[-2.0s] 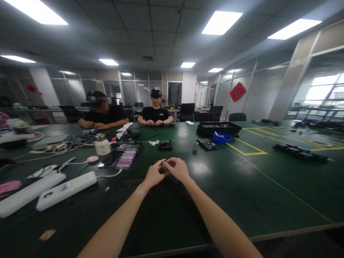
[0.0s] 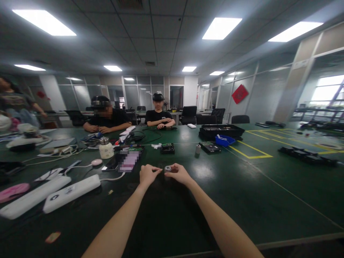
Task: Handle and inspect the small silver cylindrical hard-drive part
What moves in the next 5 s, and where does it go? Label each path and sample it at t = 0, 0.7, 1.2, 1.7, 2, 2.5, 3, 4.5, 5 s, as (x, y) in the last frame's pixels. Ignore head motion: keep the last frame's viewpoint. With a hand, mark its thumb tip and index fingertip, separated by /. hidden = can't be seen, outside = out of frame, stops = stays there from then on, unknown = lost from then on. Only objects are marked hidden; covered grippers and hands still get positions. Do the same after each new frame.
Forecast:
left hand: (160, 165)/(159, 165) (168, 164)/(167, 165) (169, 172)/(168, 162) (171, 179)/(168, 173) (171, 178)/(168, 173) (171, 179)/(168, 174) (170, 178)/(168, 173) (171, 178)/(170, 171) (165, 165)/(168, 164)
right hand: (166, 169)/(166, 169) (166, 170)/(167, 169) (167, 166)/(167, 165) (171, 162)/(170, 163) (178, 167)/(180, 166) (176, 164)/(177, 162) (166, 165)/(166, 166) (169, 167)/(167, 167) (170, 165)/(167, 162)

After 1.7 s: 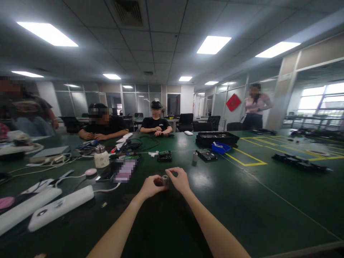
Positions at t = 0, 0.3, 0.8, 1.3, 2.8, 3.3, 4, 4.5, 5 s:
left hand: (168, 188)/(165, 183) (168, 188)/(165, 183) (168, 188)/(165, 183) (167, 188)/(165, 182) (168, 187)/(167, 181) (162, 174)/(165, 173) (159, 170)/(159, 170) (157, 177)/(155, 177) (166, 173)/(166, 174)
right hand: (168, 171)/(167, 172) (175, 176)/(177, 175) (173, 173)/(174, 171) (163, 174)/(163, 175) (166, 176)/(164, 176) (167, 174)/(164, 171) (163, 183)/(165, 176) (163, 182)/(164, 177) (162, 182)/(166, 179)

